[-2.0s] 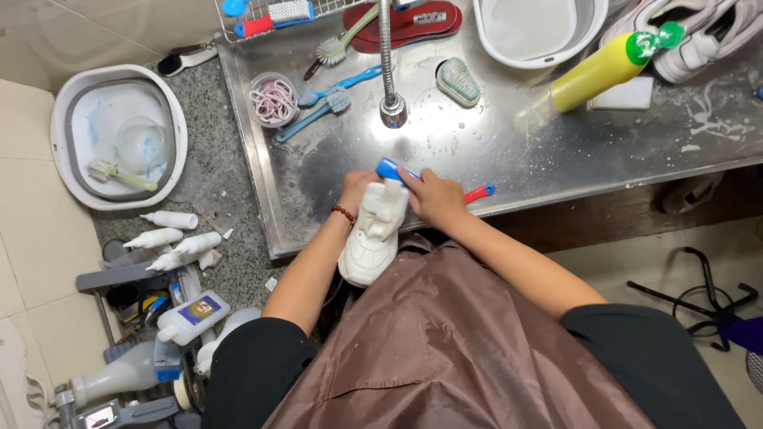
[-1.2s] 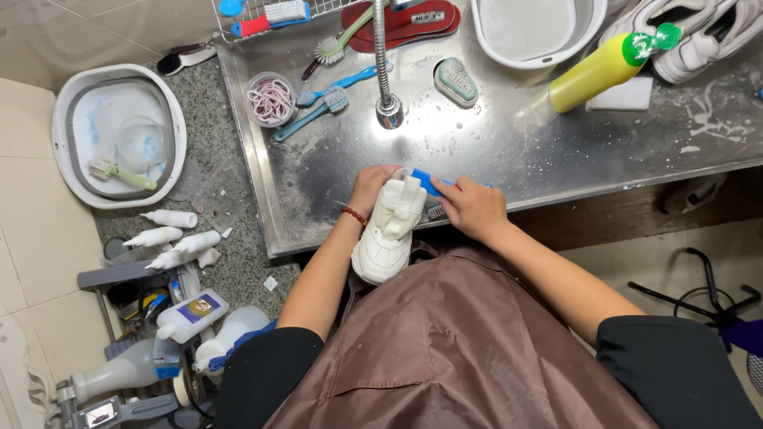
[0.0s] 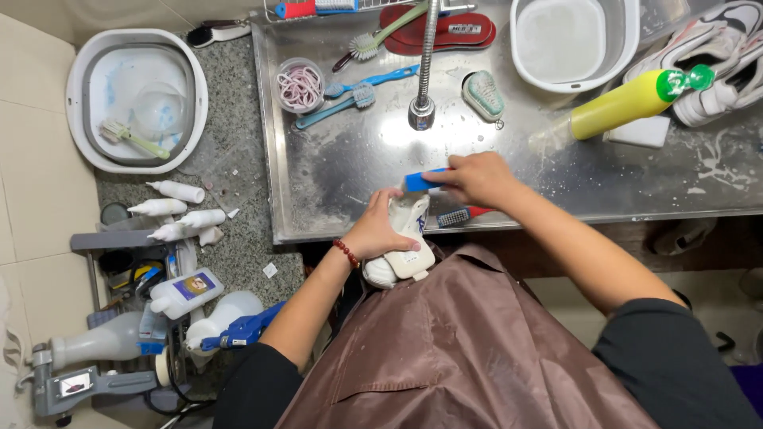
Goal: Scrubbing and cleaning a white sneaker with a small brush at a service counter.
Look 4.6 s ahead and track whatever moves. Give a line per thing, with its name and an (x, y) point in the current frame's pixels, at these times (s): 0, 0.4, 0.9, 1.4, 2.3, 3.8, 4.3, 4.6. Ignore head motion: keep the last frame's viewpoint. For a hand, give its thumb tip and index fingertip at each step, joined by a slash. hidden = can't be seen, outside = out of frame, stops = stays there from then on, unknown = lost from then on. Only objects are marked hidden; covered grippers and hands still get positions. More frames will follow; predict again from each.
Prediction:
blue scrub brush with red grip: (432, 180) (447, 180) (453, 177) (440, 181) (419, 172) (447, 192) (458, 185) (436, 190)
left hand: (418, 244)/(399, 189) (416, 235)/(396, 193) (421, 229)/(391, 185) (404, 189)/(406, 182) (401, 177)/(399, 179) (413, 163)/(420, 164) (422, 173)/(417, 171) (417, 168)/(416, 170)
right hand: (441, 188)/(421, 174) (448, 194)/(438, 175) (449, 185)/(454, 163) (439, 192)/(440, 173) (428, 197)/(424, 176) (444, 203)/(440, 183) (457, 196)/(460, 172) (438, 206)/(434, 186)

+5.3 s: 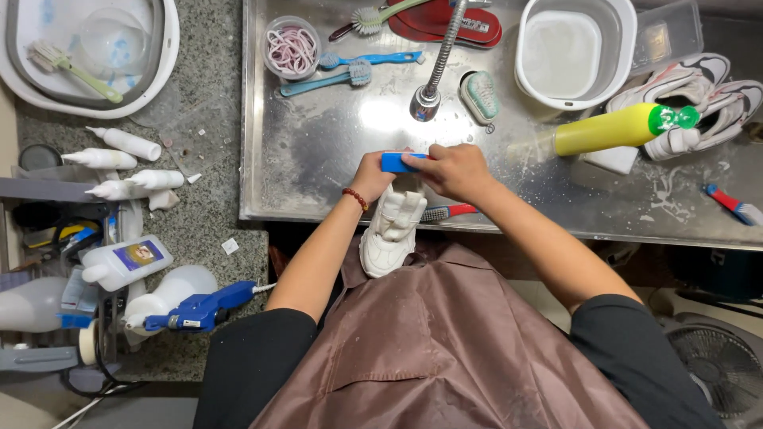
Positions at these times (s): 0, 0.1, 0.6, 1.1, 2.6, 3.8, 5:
blue scrub brush with red grip: (409, 163) (433, 167) (423, 182) (415, 176) (430, 175) (416, 172) (419, 168)
left hand: (408, 173)/(413, 161) (406, 172)/(412, 158) (393, 173)/(412, 166) (400, 172)/(420, 165) (407, 168)/(421, 164) (389, 154)/(417, 164) (391, 156)/(407, 166)
right hand: (425, 176)/(412, 163) (439, 180)/(421, 164) (443, 184)/(417, 181) (435, 178)/(415, 177) (433, 189)/(429, 168) (427, 183)/(414, 170) (432, 184)/(418, 165)

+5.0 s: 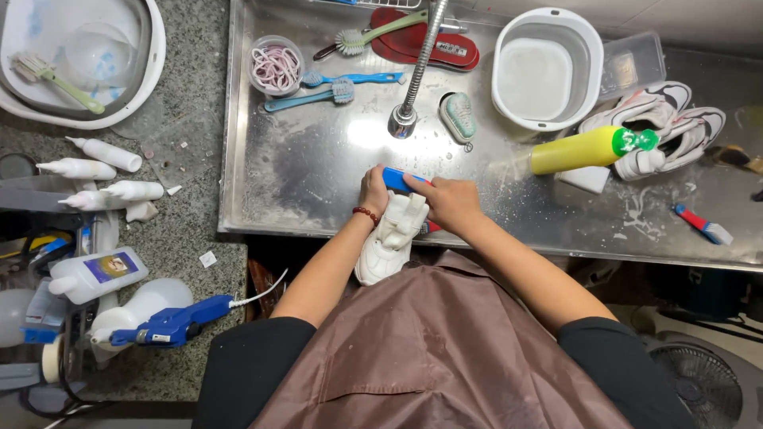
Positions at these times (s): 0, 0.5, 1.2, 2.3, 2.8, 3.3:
white sneaker: (392, 232) (394, 230) (389, 216) (385, 224) (390, 222) (368, 228)
blue scrub brush with red grip: (409, 182) (467, 177) (469, 200) (462, 186) (448, 179) (474, 192)
left hand: (380, 171)/(395, 181) (390, 179)/(393, 194) (390, 194)/(383, 181) (371, 187)/(397, 190) (375, 187)/(404, 193) (357, 194)/(384, 193)
right hand: (421, 198)/(407, 180) (463, 187)/(472, 167) (465, 208)/(476, 192) (456, 196)/(470, 172) (442, 191)/(457, 164) (468, 202)/(483, 178)

